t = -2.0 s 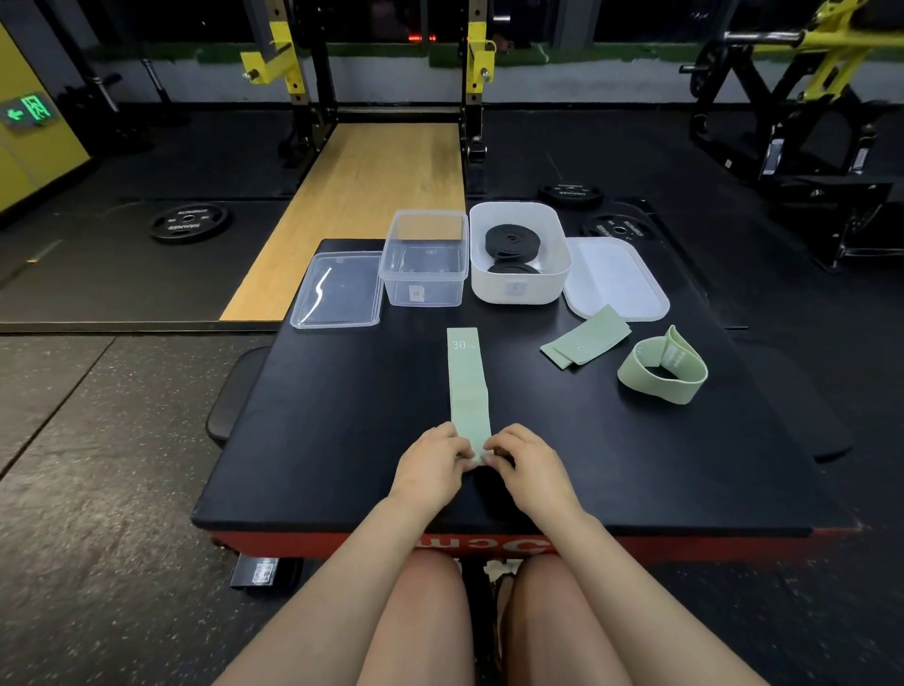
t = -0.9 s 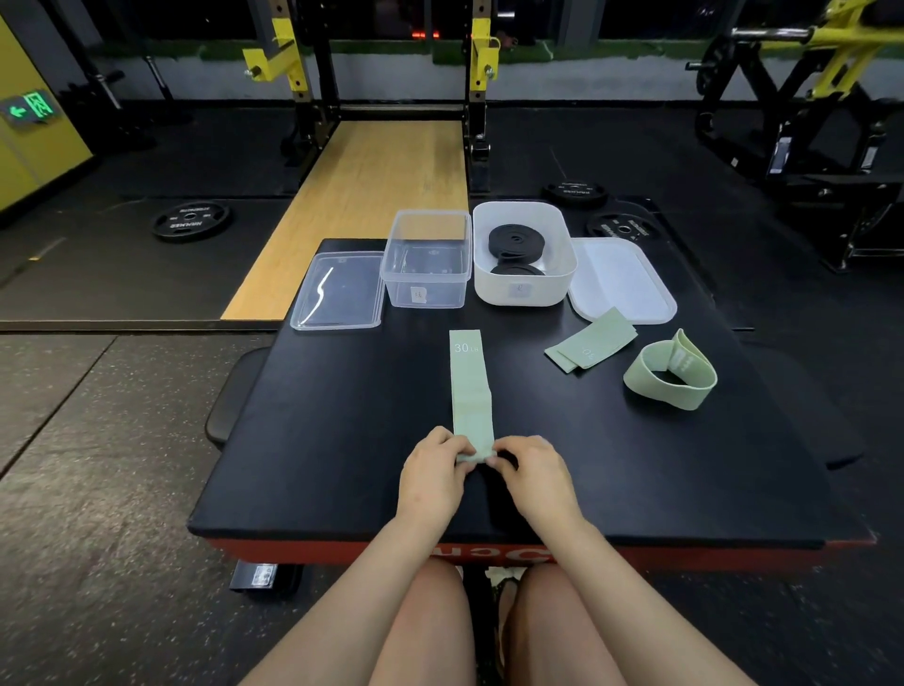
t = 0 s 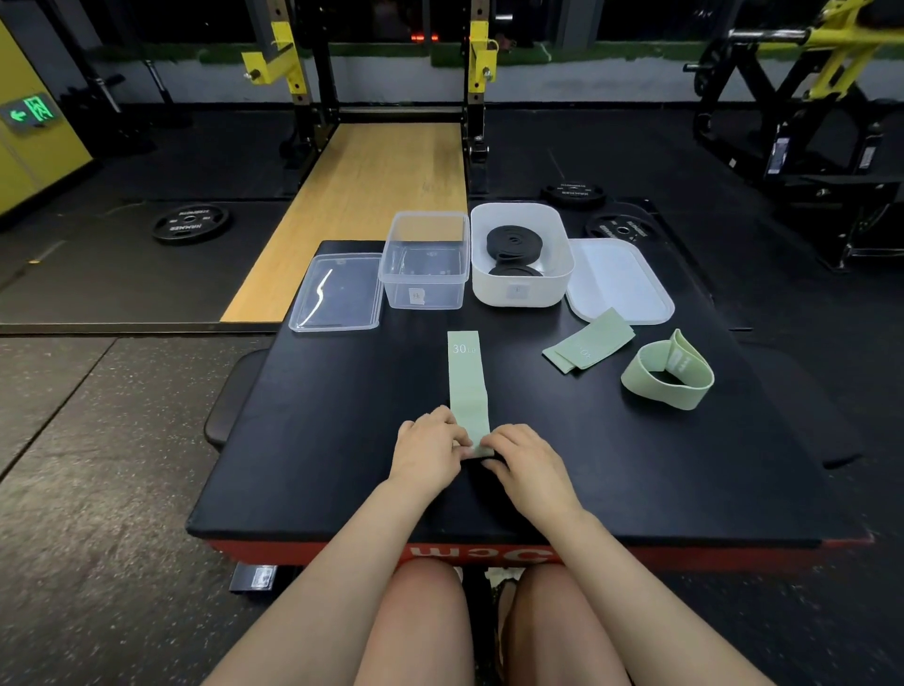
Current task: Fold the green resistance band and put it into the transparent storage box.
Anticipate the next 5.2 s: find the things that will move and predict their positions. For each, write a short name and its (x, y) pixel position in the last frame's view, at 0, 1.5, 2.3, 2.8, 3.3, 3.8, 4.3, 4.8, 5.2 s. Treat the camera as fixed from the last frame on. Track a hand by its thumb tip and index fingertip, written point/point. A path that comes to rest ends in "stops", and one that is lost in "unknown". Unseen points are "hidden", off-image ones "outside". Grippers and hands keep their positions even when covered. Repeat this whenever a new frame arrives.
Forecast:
green resistance band: (468, 396) (469, 415) (477, 434) (477, 431) (477, 424) (477, 421) (477, 420) (478, 420) (472, 436)
left hand: (469, 434)/(472, 430) (470, 462)/(461, 457) (481, 483)/(476, 470) (476, 489)/(476, 461) (480, 461)/(475, 451) (480, 457)/(468, 446) (474, 462)/(471, 442) (477, 457)/(470, 443) (479, 487)/(476, 455)
right hand: (484, 460)/(482, 449) (489, 464)/(485, 453) (494, 482)/(494, 468) (490, 474)/(488, 462) (495, 467)/(492, 454) (495, 458)/(488, 442) (499, 456)/(495, 438) (492, 461)/(494, 443) (494, 473)/(490, 455)

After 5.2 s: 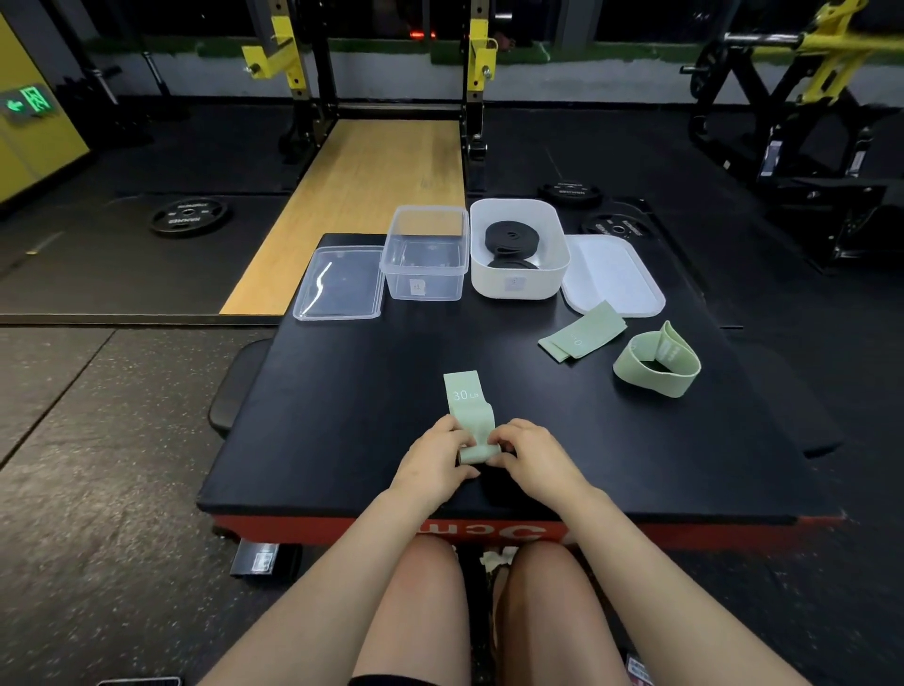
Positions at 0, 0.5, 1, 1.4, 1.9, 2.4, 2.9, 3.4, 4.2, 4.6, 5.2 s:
green resistance band: (470, 419) (479, 427) (477, 428) (475, 421) (476, 420) (473, 418) (474, 418) (475, 413) (474, 400) (473, 398) (473, 416)
left hand: (476, 466)/(474, 437) (475, 461)/(472, 447) (472, 451)/(466, 439) (470, 450)/(463, 434) (468, 457)/(466, 433) (468, 451)/(469, 432) (474, 445)/(474, 422) (473, 422)/(472, 410) (470, 415)/(471, 399) (468, 410)/(473, 393) (464, 426)/(469, 401)
right hand: (491, 453)/(488, 438) (487, 460)/(490, 447) (490, 457)/(488, 442) (490, 447)/(490, 434) (490, 443)/(490, 433) (493, 440)/(488, 428) (491, 430)/(485, 426) (486, 437)/(482, 414) (485, 403)/(482, 394) (486, 412)/(480, 399) (488, 427)/(479, 411)

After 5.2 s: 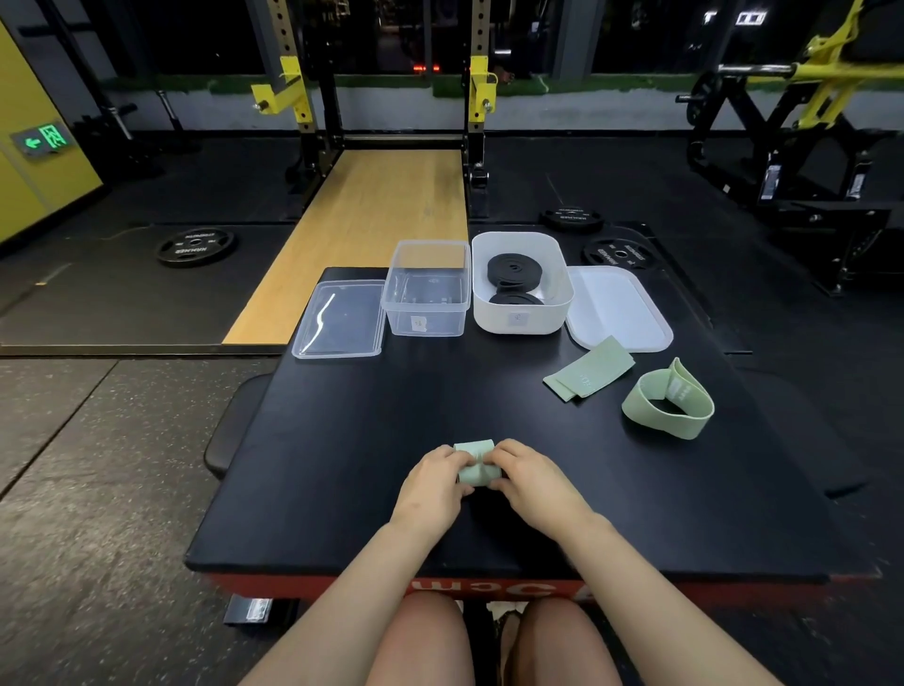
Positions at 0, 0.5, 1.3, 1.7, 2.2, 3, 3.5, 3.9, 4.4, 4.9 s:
green resistance band: (476, 463) (479, 475) (481, 466) (481, 460) (478, 451) (472, 430) (442, 394) (419, 319) (411, 274) (409, 302)
left hand: (467, 474)/(472, 446) (471, 492)/(474, 471) (478, 475)/(475, 450) (476, 456)/(474, 445) (479, 468)/(475, 440) (471, 448)/(466, 428) (438, 403)/(439, 387) (417, 333)/(417, 324) (407, 287)/(412, 270) (400, 302)/(409, 303)
right hand: (492, 474)/(483, 457) (491, 507)/(489, 485) (488, 466)/(480, 452) (491, 472)/(486, 448) (488, 458)/(483, 439) (474, 443)/(472, 419) (443, 414)/(445, 376) (431, 333)/(426, 310) (420, 287)/(423, 280) (422, 310)/(421, 308)

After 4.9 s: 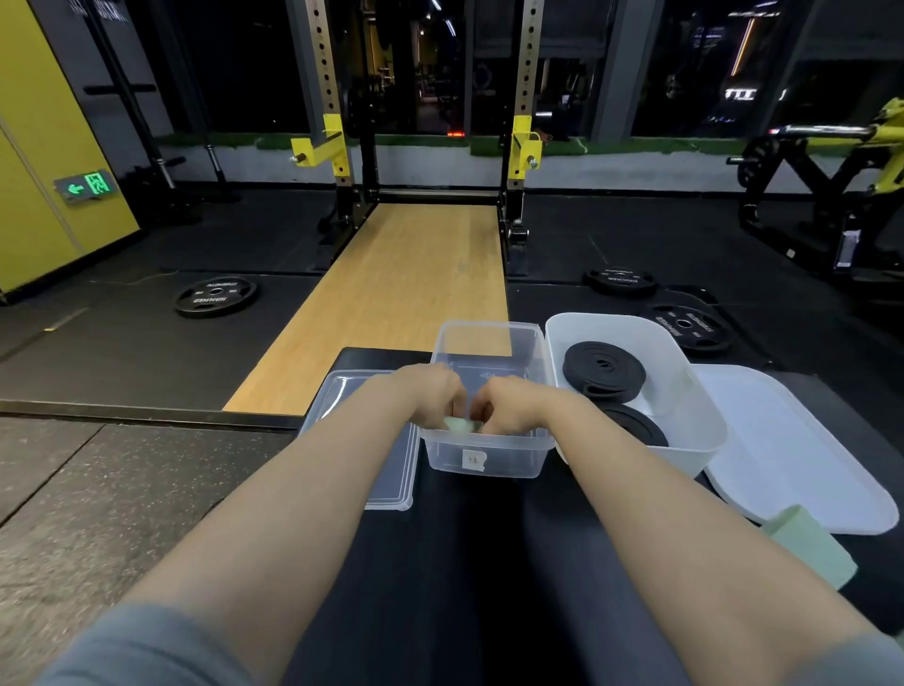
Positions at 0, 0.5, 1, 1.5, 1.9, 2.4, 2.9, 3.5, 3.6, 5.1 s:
green resistance band: (459, 426) (453, 456) stops
green resistance band: (811, 546) (811, 546) (811, 546) (811, 546) (811, 546) (811, 546) (811, 546) (811, 546) (811, 546) (736, 656)
left hand: (444, 420)/(456, 418) (449, 446)/(454, 439) (443, 425)/(452, 433) (446, 422)/(450, 431) (451, 421)/(451, 436) (471, 411)/(474, 392) (494, 417)/(492, 358) (643, 528)/(640, 445) (684, 560)/(678, 473) (623, 681)/(631, 682)
right hand: (477, 434)/(473, 428) (478, 447)/(470, 443) (483, 438)/(475, 439) (481, 445)/(472, 443) (480, 445)/(472, 442) (488, 416)/(480, 390) (535, 426)/(539, 369) (711, 539)/(702, 463) (739, 570)/(727, 495) (691, 659)/outside

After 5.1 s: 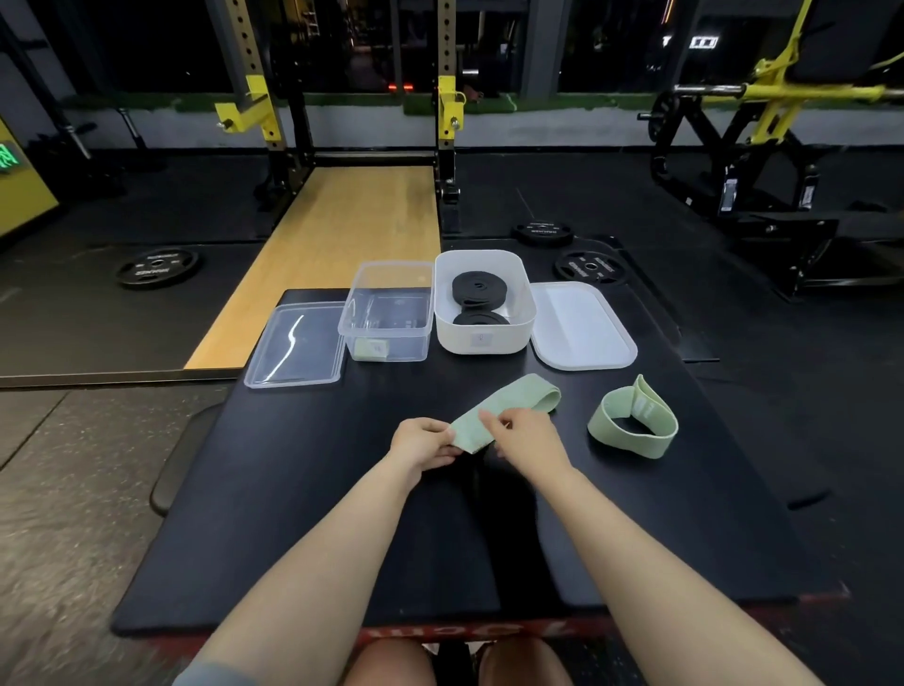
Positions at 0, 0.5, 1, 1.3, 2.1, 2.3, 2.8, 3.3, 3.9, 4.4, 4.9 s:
green resistance band: (503, 407) (477, 426) (456, 449) (467, 470) (473, 476) (470, 474) (462, 471) (460, 467) (457, 473) (456, 479) (457, 483)
left hand: (452, 432)/(455, 431) (442, 494)/(441, 486) (422, 483)/(421, 482) (442, 462)/(438, 450) (455, 430)/(458, 391) (446, 427)/(448, 392) (444, 445)/(444, 419) (456, 510)/(462, 470) (478, 554)/(476, 531) (471, 559)/(467, 561) (465, 552)/(467, 554)
right hand: (480, 411)/(496, 443) (470, 462)/(487, 445) (464, 485)/(468, 457) (480, 499)/(479, 473) (491, 420)/(477, 398) (482, 419)/(474, 388) (466, 451)/(465, 420) (481, 508)/(481, 477) (486, 541)/(478, 533) (478, 569)/(477, 561) (476, 559)/(474, 564)

